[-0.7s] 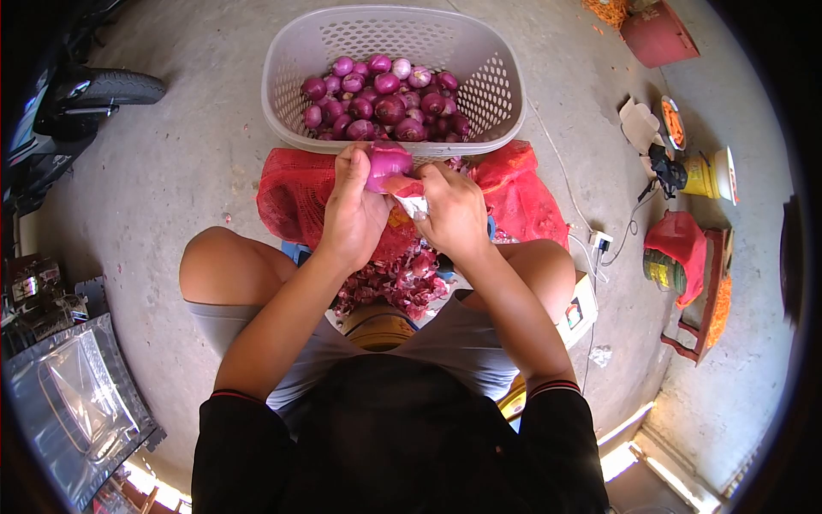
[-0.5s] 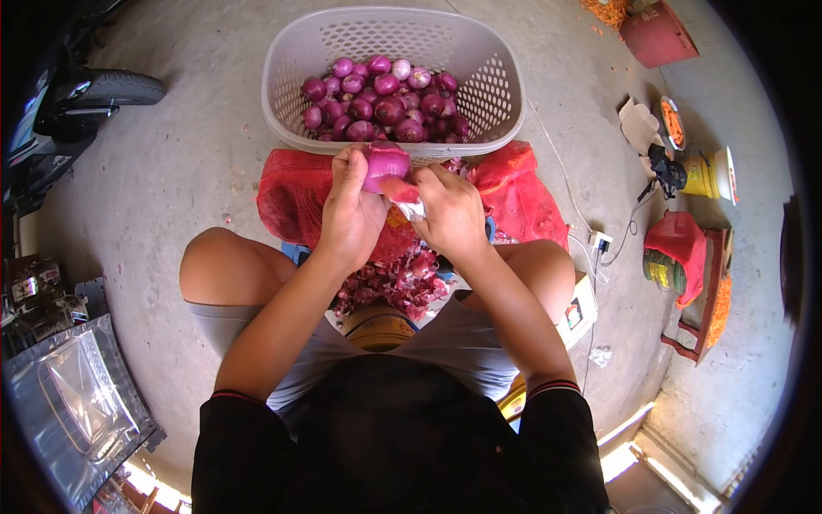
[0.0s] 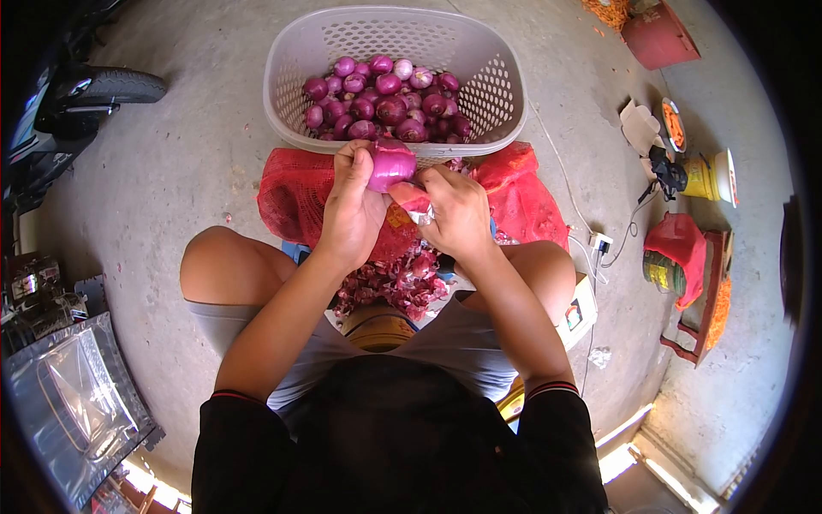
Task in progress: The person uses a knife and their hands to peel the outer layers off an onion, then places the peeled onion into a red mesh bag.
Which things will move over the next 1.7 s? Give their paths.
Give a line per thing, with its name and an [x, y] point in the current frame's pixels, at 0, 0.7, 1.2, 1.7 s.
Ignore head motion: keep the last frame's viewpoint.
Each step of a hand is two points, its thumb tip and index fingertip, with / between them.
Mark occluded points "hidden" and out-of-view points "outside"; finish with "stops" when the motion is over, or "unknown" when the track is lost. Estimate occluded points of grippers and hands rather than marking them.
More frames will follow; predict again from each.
red onion: [389, 166] [365, 151] [384, 161] [383, 163]
small knife: hidden hidden [426, 186] [396, 198]
left hand: [343, 152]/[376, 143] [324, 133]/[367, 134] [347, 144]/[396, 147] [345, 144]/[392, 149]
right hand: [411, 206]/[420, 182] [445, 213]/[441, 201] [404, 217]/[434, 179] [409, 227]/[412, 214]

